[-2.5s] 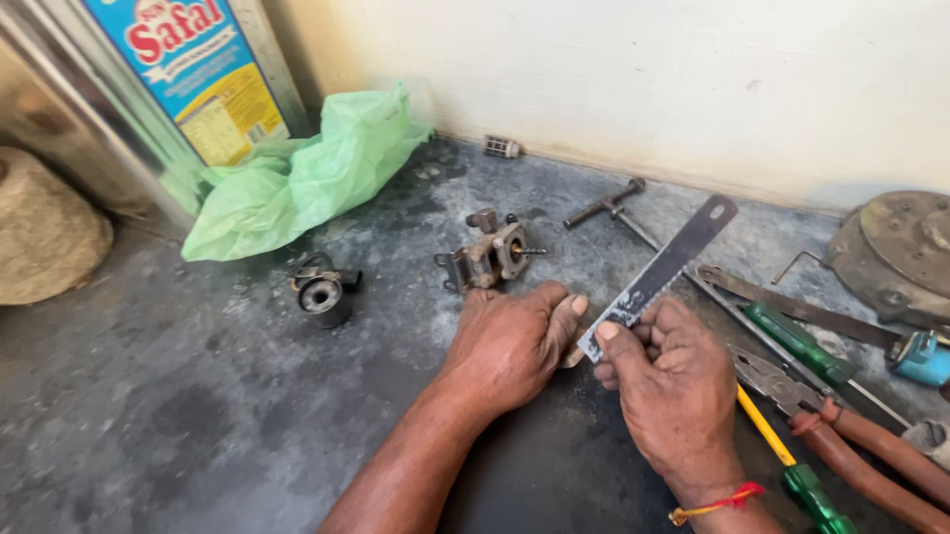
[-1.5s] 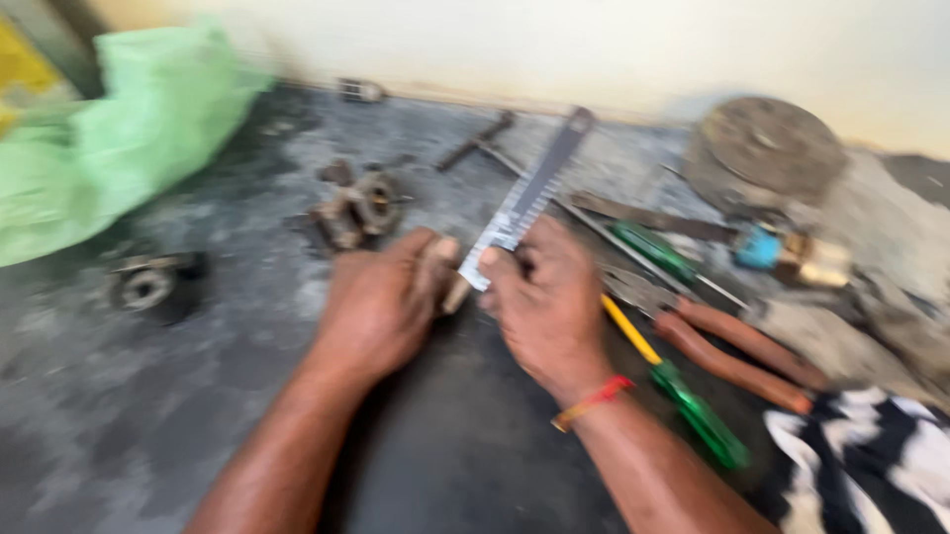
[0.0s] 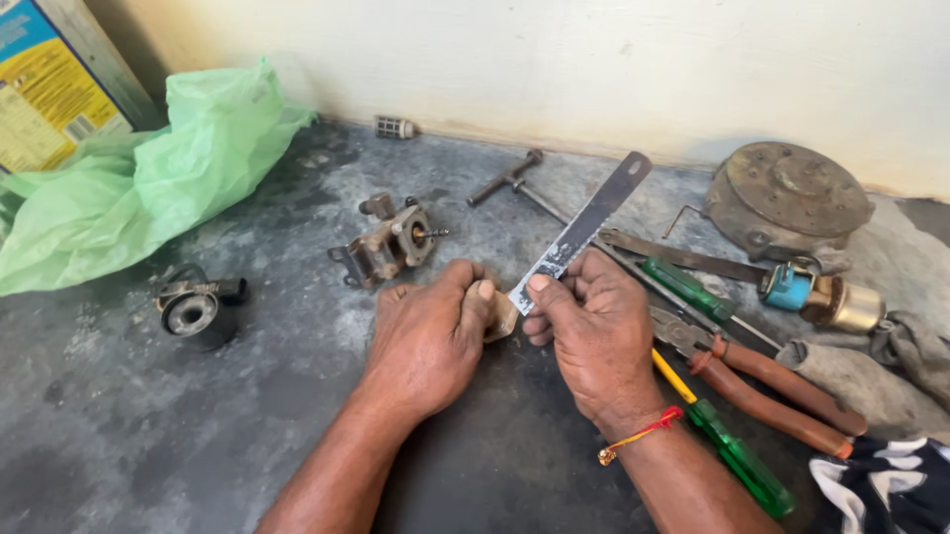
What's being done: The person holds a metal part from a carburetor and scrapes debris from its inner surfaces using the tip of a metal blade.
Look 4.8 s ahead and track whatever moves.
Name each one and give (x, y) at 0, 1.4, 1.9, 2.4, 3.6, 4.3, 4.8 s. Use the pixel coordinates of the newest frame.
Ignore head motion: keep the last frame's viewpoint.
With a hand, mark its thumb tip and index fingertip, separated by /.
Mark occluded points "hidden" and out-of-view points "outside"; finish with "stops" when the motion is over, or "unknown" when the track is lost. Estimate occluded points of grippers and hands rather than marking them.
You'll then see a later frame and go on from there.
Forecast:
hacksaw blade piece: (580, 231) (575, 238) (603, 235) (599, 226) (593, 253) (603, 258) (576, 266)
left hand: (485, 285)/(484, 290) (488, 273)/(471, 308) (495, 290)/(493, 285) (504, 299)/(480, 264) (512, 342)/(503, 283) (522, 363)/(511, 304) (520, 363)/(501, 306)
right hand: (530, 280)/(533, 284) (527, 289)/(533, 294) (548, 284)/(551, 281) (552, 271)/(548, 275) (545, 285)/(540, 283) (548, 285)/(545, 269) (533, 292)/(530, 282)

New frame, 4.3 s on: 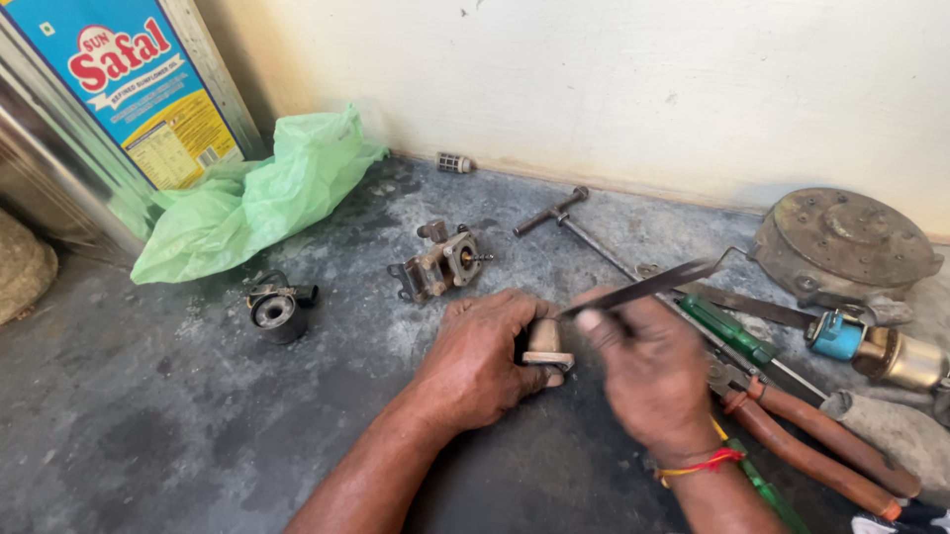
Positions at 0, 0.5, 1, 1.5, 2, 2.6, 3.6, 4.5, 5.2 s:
hacksaw blade piece: (638, 289) (613, 295) (605, 309) (597, 272) (610, 286) (599, 290) (580, 272) (612, 270) (665, 339)
right hand: (585, 310)/(584, 296) (571, 316)/(569, 307) (570, 336)/(572, 328) (569, 313)/(584, 322) (571, 326)/(577, 321) (569, 329)/(585, 330) (566, 316)/(581, 315) (582, 307)/(596, 311) (589, 336)/(591, 323)

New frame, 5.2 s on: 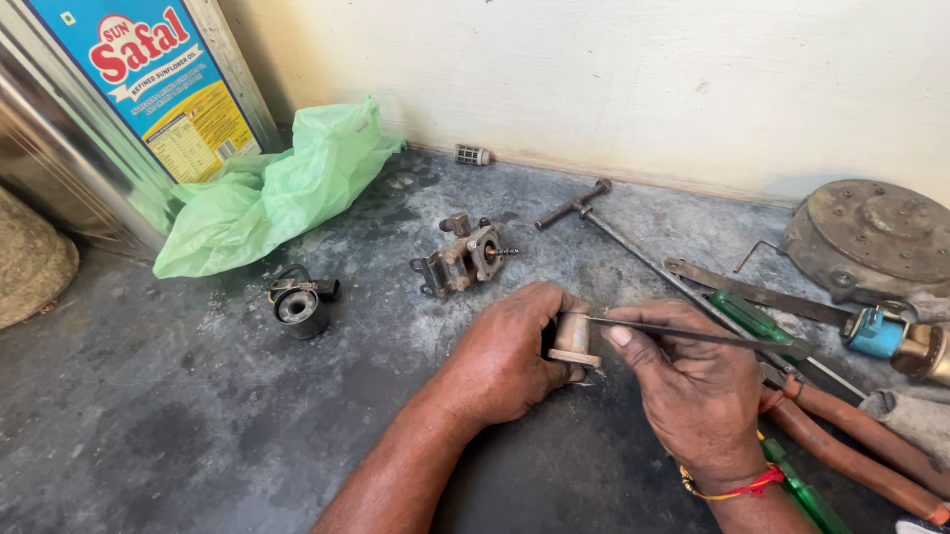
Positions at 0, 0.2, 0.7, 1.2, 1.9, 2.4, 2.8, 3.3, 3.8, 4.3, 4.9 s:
hacksaw blade piece: (695, 335) (676, 343) (673, 337) (710, 330) (677, 378) (698, 310) (733, 321) (643, 319) (657, 323) (615, 384) (612, 382)
left hand: (577, 374)/(575, 322) (575, 376)/(572, 323) (581, 373)/(578, 317) (583, 378)/(570, 328) (581, 372)/(570, 319) (597, 409)/(599, 312) (570, 370)/(584, 281) (582, 387)/(571, 302) (582, 380)/(570, 310) (581, 378)/(568, 313) (582, 375)/(569, 319)
right hand: (615, 331)/(616, 318) (612, 338)/(610, 324) (621, 331)/(618, 318) (618, 336)/(613, 322) (600, 370)/(594, 358) (625, 329)/(618, 320) (661, 304)/(657, 290) (666, 331)/(677, 255) (627, 336)/(657, 267) (604, 411)/(621, 348) (627, 420)/(620, 371)

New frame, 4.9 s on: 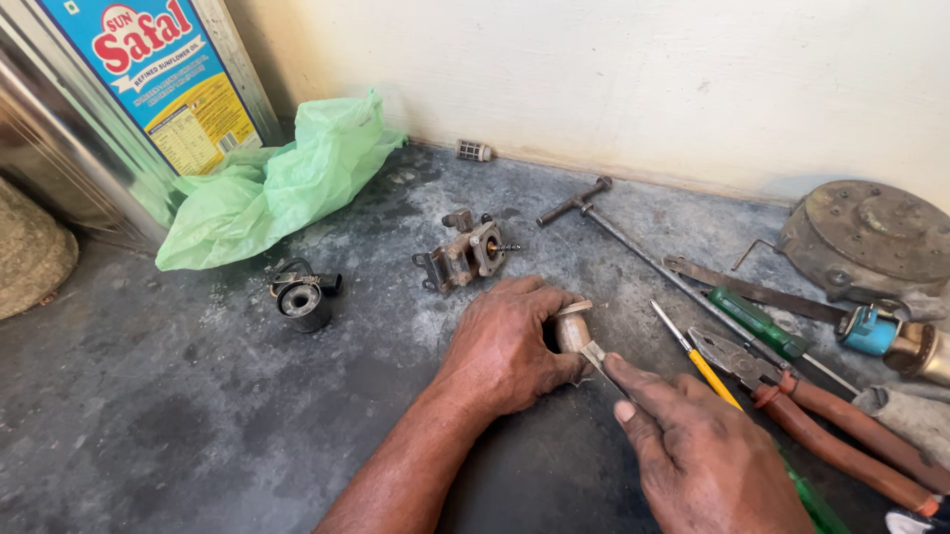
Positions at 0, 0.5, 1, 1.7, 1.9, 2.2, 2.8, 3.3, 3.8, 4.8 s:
hacksaw blade piece: (613, 377) (606, 358) (605, 366) (594, 344) (598, 364) (599, 356) (606, 353) (611, 377) (618, 376) (598, 361)
left hand: (584, 370)/(572, 314) (585, 368)/(577, 311) (572, 354)/(567, 301) (578, 355)/(571, 309) (572, 352)/(567, 299) (574, 355)/(573, 304) stops
right hand: (628, 414)/(621, 366) (620, 390)/(617, 347) (615, 390)/(610, 347) (604, 383)/(602, 338) (600, 384)/(597, 338) (612, 386)/(609, 344) (610, 377)/(608, 344) (614, 385)/(608, 351) (617, 380)/(615, 345) (607, 394)/(603, 346)

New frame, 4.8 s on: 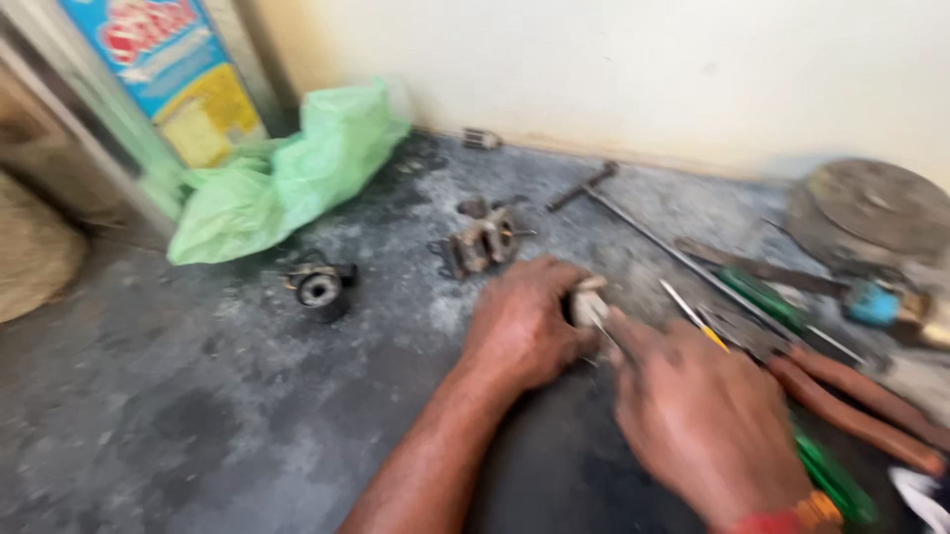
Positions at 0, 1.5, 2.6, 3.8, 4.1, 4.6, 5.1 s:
hacksaw blade piece: (612, 341) (606, 341) (653, 350) (620, 333) (625, 335) (625, 352) (626, 350)
right hand: (621, 373)/(615, 327) (614, 366)/(606, 321) (653, 372)/(659, 336) (635, 353)/(631, 323) (635, 356)/(633, 325) (634, 377)/(631, 341) (630, 367)/(629, 328)

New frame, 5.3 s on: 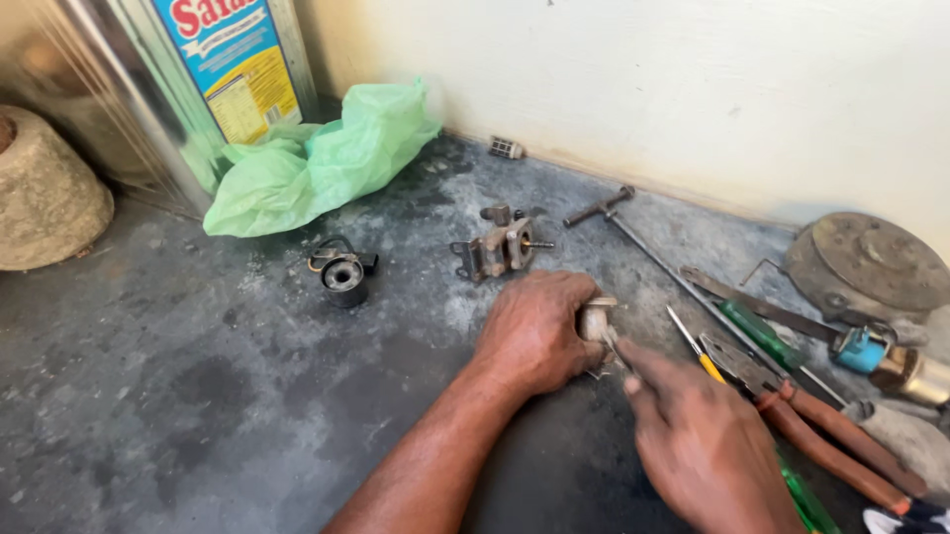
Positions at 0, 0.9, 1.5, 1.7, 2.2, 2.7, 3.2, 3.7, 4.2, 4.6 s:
hacksaw blade piece: (625, 360) (620, 358) (623, 357) (623, 365) (613, 351) (650, 364) (621, 360) (615, 354) (624, 359) (616, 349)
left hand: (600, 346)/(593, 307) (594, 338)/(590, 302) (592, 343)/(592, 300) (593, 339)/(592, 297) (594, 341)/(591, 299) (605, 365)/(596, 308) (599, 355)/(600, 309) stops
right hand: (629, 375)/(624, 333) (618, 380)/(618, 331) (625, 374)/(620, 338) (624, 371)/(623, 334) (625, 363)/(629, 333) (645, 383)/(651, 346) (629, 390)/(629, 349) (632, 382)/(627, 348) (627, 381)/(624, 341) (631, 376)/(625, 338)

